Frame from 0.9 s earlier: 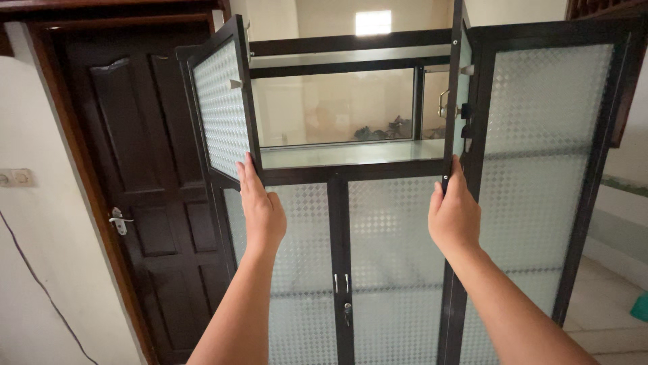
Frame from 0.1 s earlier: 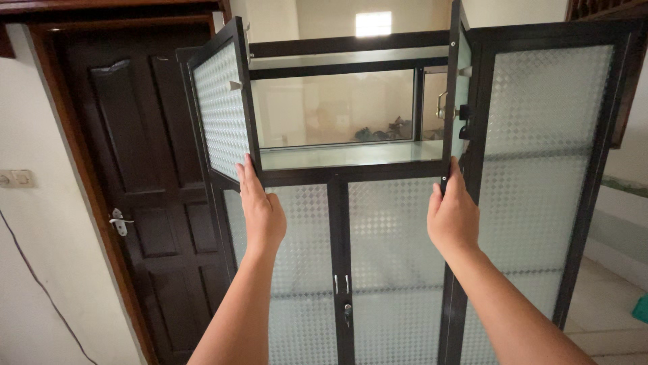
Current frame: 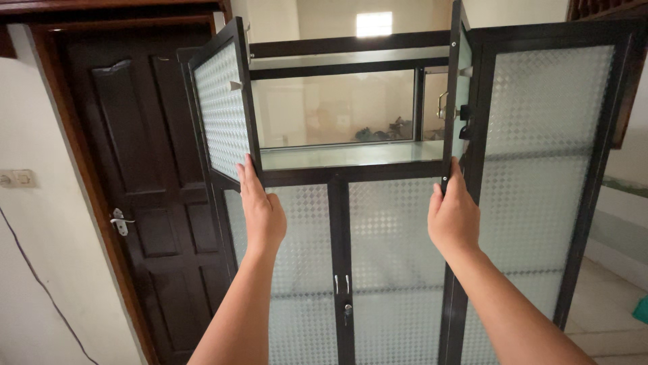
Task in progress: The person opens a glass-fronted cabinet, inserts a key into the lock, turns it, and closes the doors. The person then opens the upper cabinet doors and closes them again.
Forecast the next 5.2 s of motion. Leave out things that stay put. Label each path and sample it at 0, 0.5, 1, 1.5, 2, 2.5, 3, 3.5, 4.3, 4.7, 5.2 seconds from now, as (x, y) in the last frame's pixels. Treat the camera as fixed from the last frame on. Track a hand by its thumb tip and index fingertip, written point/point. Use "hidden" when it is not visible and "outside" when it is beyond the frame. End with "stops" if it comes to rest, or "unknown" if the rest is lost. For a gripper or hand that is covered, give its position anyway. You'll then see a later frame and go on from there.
small black-framed patterned glass cabinet door: (221, 111) (222, 109) (234, 115) (243, 113) (226, 114) (200, 107) (200, 107) (201, 108) (238, 117) (256, 125) (273, 123)
small black-framed patterned glass cabinet door with lock: (460, 90) (460, 90) (448, 101) (444, 101) (479, 98) (493, 97) (490, 97) (489, 97) (450, 106) (433, 121) (427, 117)
bunch of black-headed keys: (464, 122) (464, 122) (464, 122) (464, 122) (464, 122) (464, 122) (464, 122) (464, 122) (464, 122) (396, 138) (364, 133)
left hand: (264, 196)/(245, 157) (265, 195)/(246, 157) (281, 193)/(262, 156) (294, 194)/(274, 157) (265, 202)/(246, 163) (227, 206)/(204, 169) (226, 204)/(204, 168) (227, 206)/(206, 170) (291, 195)/(268, 168) (325, 196)/(300, 166) (349, 190)/(336, 159)
right hand: (438, 186)/(455, 158) (435, 185)/(453, 157) (415, 187)/(436, 158) (407, 187)/(429, 158) (460, 194)/(476, 160) (484, 191)/(499, 159) (477, 193)/(492, 163) (476, 194)/(492, 164) (415, 185)/(451, 154) (417, 126)/(425, 127) (389, 122)/(397, 134)

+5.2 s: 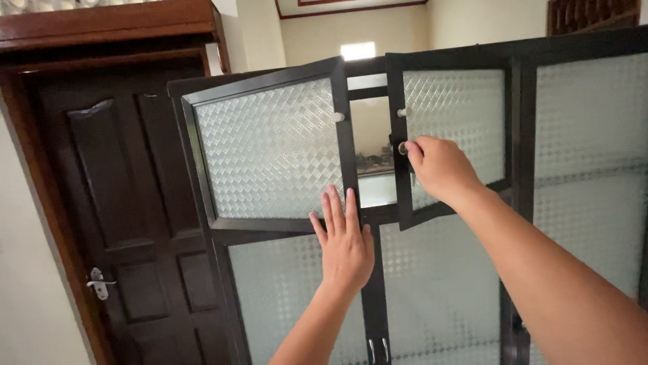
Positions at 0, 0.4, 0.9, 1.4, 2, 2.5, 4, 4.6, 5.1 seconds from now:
small black-framed patterned glass cabinet door: (269, 154) (276, 153) (279, 154) (285, 155) (283, 155) (280, 158) (269, 158) stops
small black-framed patterned glass cabinet door with lock: (454, 135) (449, 136) (448, 136) (449, 138) (442, 137) stops
bunch of black-headed keys: (408, 155) (391, 153) (389, 155) (391, 156) (379, 155) (370, 155) (364, 155) (364, 159) (369, 155)
left hand: (366, 229)/(348, 193) (367, 237)/(349, 195) (350, 141)/(344, 109) (359, 130)/(359, 108) (347, 154)/(355, 126) (356, 167)/(350, 129) (378, 212)/(363, 181) stops
right hand: (408, 144)/(417, 158) (389, 147)/(398, 161) (383, 151)/(391, 163) (384, 153)/(390, 165) (373, 154)/(378, 163) (366, 152)/(371, 160) (368, 165)/(368, 159) (359, 148)/(361, 167) (356, 152)/(365, 165)

